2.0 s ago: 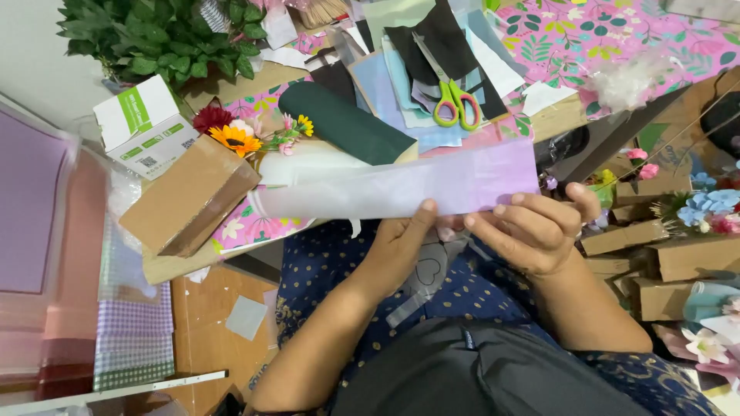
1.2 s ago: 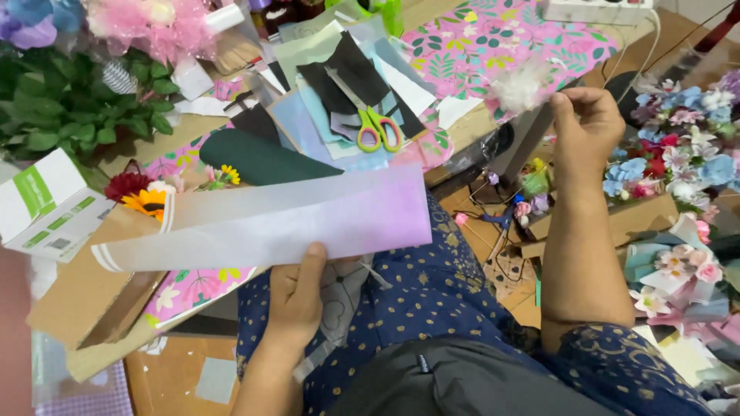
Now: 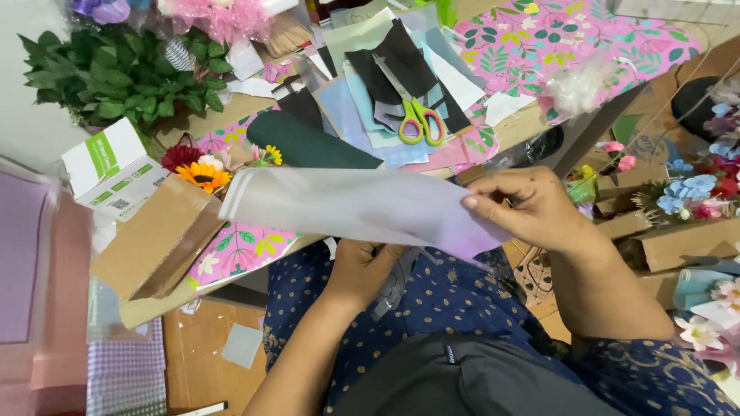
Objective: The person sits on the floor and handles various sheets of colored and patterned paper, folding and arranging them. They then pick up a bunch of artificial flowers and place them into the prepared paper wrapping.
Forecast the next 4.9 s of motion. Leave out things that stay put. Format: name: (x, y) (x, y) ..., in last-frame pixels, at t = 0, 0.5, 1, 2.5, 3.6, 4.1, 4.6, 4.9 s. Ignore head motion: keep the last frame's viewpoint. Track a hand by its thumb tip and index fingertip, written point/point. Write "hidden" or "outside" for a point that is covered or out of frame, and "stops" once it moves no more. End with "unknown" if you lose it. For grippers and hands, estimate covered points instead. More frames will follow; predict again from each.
translucent white-to-purple gradient sheet: (364, 208) (393, 142) (401, 154) (378, 83) (382, 76) (387, 76) (392, 70) (397, 74)
green-handled scissors: (414, 109) hidden hidden (423, 124) (440, 104) (458, 100) (424, 105) (418, 106)
left hand: (413, 221)/(415, 232) (423, 230)/(422, 233) (392, 206)/(396, 224) (406, 175)/(377, 155) (435, 165)/(394, 138) (449, 157)/(404, 158) (446, 160)/(408, 128) (453, 170)/(403, 140)
right hand: (471, 202)/(463, 197) (466, 182)/(464, 182) (484, 182)/(484, 183) (429, 123)/(436, 109) (453, 123)/(456, 125) (465, 120)/(475, 129) (442, 122)/(440, 124) (446, 120)/(445, 117)

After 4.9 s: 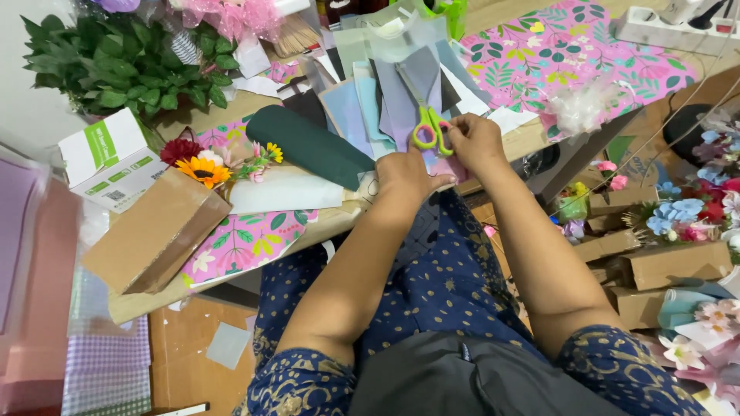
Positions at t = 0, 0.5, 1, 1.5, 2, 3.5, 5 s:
translucent white-to-purple gradient sheet: (407, 83) (406, 83) (419, 83) (415, 88) (418, 93) stops
translucent heart-patterned sheet: (421, 229) (421, 229) (421, 229) (424, 224) (428, 220) (484, 212) (454, 238)
green-handled scissors: (425, 116) (443, 89) (414, 91) (421, 112) stops
left hand: (456, 180)/(408, 148) (449, 182)/(407, 141) (447, 180)/(409, 140) (459, 168)/(410, 135) (375, 157)/(368, 115) (443, 283)/(427, 182) (434, 263)/(433, 258)
right hand: (451, 131)/(450, 128) (470, 100)/(469, 93) (438, 105)/(438, 100) (455, 114)/(459, 102) (463, 216)/(463, 210) (507, 214)/(510, 209) (496, 191)/(493, 202)

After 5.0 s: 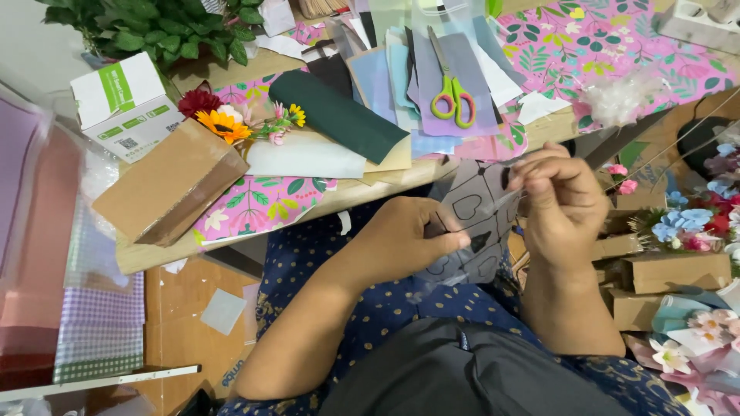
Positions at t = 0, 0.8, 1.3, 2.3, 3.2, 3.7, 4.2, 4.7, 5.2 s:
translucent heart-patterned sheet: (472, 222) (395, 141) (421, 144) (429, 151) (441, 146) (425, 129) (245, 117) (441, 9) (427, 42)
green-handled scissors: (450, 87) (450, 87) (450, 87) (450, 87) (450, 87) (450, 87) (450, 87) (449, 103) (515, 52)
left hand: (464, 241)/(460, 237) (413, 163)/(421, 159) (463, 209)/(436, 146) (450, 225)/(435, 158) (453, 225)/(444, 166) (448, 221)/(439, 174) (368, 155)/(334, 121) (418, 96)/(440, 76) (410, 118)/(426, 104)
right hand: (536, 172)/(529, 184) (449, 241)/(480, 245) (478, 237)/(472, 233) outside/(727, 130) (604, 103)/(627, 89) (619, 97)/(631, 108) (602, 81)/(615, 75) (430, 123)/(457, 92) (478, 96)/(510, 58)

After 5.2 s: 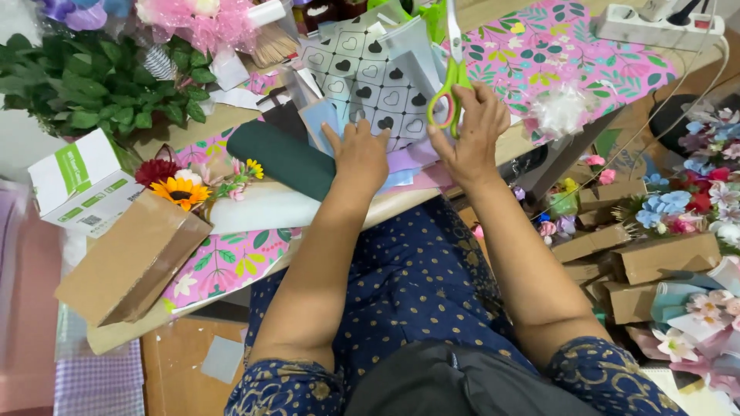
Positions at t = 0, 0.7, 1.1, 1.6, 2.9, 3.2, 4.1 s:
translucent heart-patterned sheet: (370, 83) (335, 118) stops
green-handled scissors: (453, 83) (394, 116) (401, 122) stops
dark green sheet with light green back: (283, 158) (286, 157) (295, 139) (306, 167) (292, 172) (297, 177) (293, 181)
left hand: (372, 150)/(386, 135) (319, 186)/(310, 164) (311, 197)/(308, 168) (289, 207)/(275, 182) (347, 208)/(363, 228) (352, 215)/(363, 236) (349, 225)/(354, 257)
right hand: (429, 125)/(454, 86) (378, 167)/(386, 137) (332, 221)/(335, 185) (337, 183)/(338, 174) (371, 258)/(404, 201) (381, 234)/(382, 235) (561, 112)/(562, 121)

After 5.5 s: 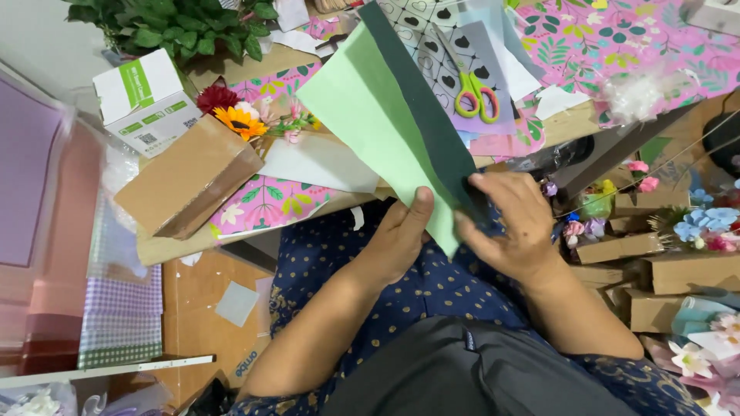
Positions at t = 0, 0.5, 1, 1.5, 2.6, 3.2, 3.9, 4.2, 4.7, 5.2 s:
green-handled scissors: (469, 83) (469, 83) (475, 87) (505, 77) (466, 90) stops
dark green sheet with light green back: (393, 127) (419, 143) (422, 50) (465, 49) (446, 55) stops
bundle of white and beige sheets: (321, 165) (321, 165) (321, 165) (321, 165) (343, 159) (328, 162) (332, 111) (339, 115) (352, 132) (353, 203)
left hand: (425, 190)/(460, 204) (411, 172)/(402, 155) (384, 124)/(348, 85) (429, 103)/(412, 59) (363, 189)/(348, 144) (251, 179)/(212, 127) (396, 186)/(381, 162) (386, 185)/(382, 174) (388, 181)/(255, 157) (446, 187)/(427, 186)
right hand: (453, 211)/(471, 175) (493, 167)/(524, 129) (462, 136)/(477, 83) (486, 100)/(510, 72) (376, 189)/(380, 147) (407, 170)/(400, 168) (468, 173)/(468, 150) (479, 190)/(508, 137) (482, 165)/(486, 164) (450, 187)/(462, 194)

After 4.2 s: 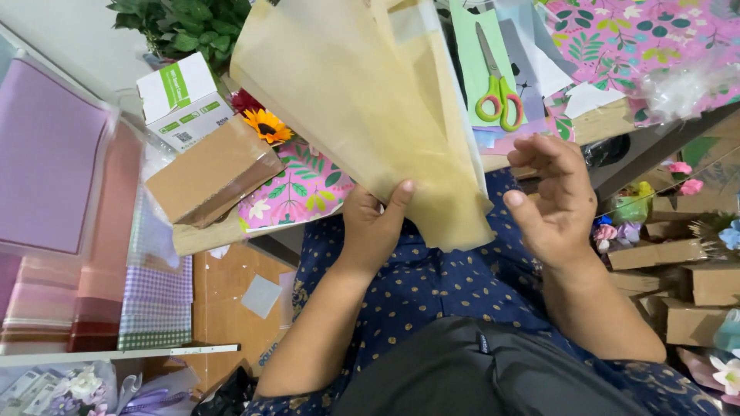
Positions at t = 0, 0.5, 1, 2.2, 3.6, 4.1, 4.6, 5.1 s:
bundle of white and beige sheets: (376, 116) (391, 131) (389, 198) (484, 225) (453, 174) (472, 162) (429, 163) (483, 169)
left hand: (414, 183)/(409, 173) (415, 179)/(289, 154) (474, 186)/(454, 185) (480, 234)/(466, 241) (434, 202)/(427, 217) (474, 215)/(461, 227) (416, 209)/(405, 221) (429, 211)/(422, 222)
right hand: (507, 190)/(539, 137) (512, 165)/(515, 163) (478, 186)/(490, 193) (517, 228)/(526, 221) (626, 198)/(641, 120) (483, 200)/(493, 198) (714, 115)/(718, 132) (677, 126)/(670, 92)

